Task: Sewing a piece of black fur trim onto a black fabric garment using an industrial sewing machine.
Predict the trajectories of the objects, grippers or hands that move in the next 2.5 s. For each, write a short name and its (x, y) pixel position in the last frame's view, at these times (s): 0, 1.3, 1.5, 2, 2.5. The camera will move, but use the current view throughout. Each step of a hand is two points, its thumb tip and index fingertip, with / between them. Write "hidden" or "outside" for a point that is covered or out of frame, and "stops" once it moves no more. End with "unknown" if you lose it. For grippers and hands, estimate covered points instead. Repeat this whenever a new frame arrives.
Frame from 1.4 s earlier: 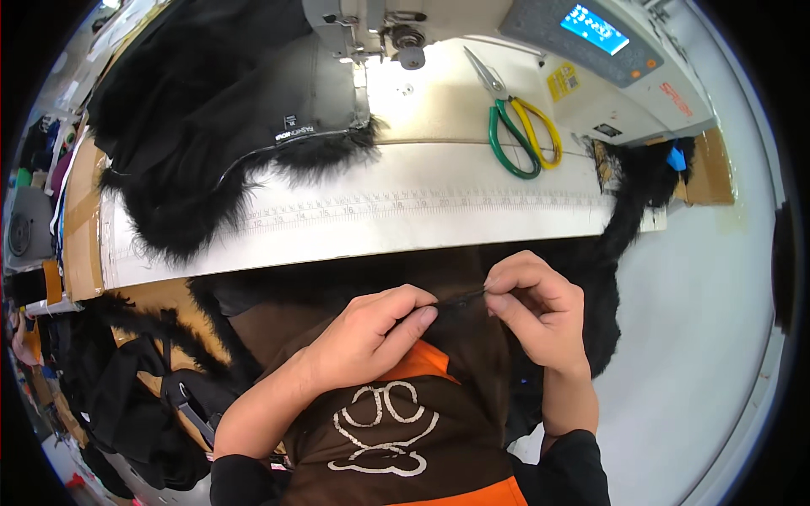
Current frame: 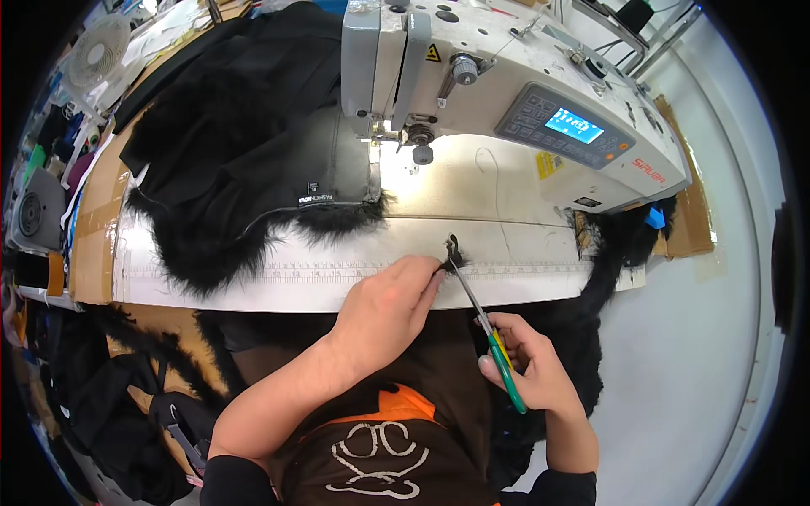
green and yellow handled scissors: (491, 335) (515, 187) stops
black fur trim strip: (453, 263) (470, 262) (445, 260) (415, 213) (409, 214)
left hand: (433, 279)/(435, 267) (438, 271)/(449, 246) (410, 269)/(417, 236) (351, 235)/(376, 188) (352, 236)/(371, 190)
right hand: (479, 365)/(482, 324) (439, 302)/(435, 264) (445, 278)/(443, 262) (438, 210)/(430, 196) (427, 218)/(415, 205)

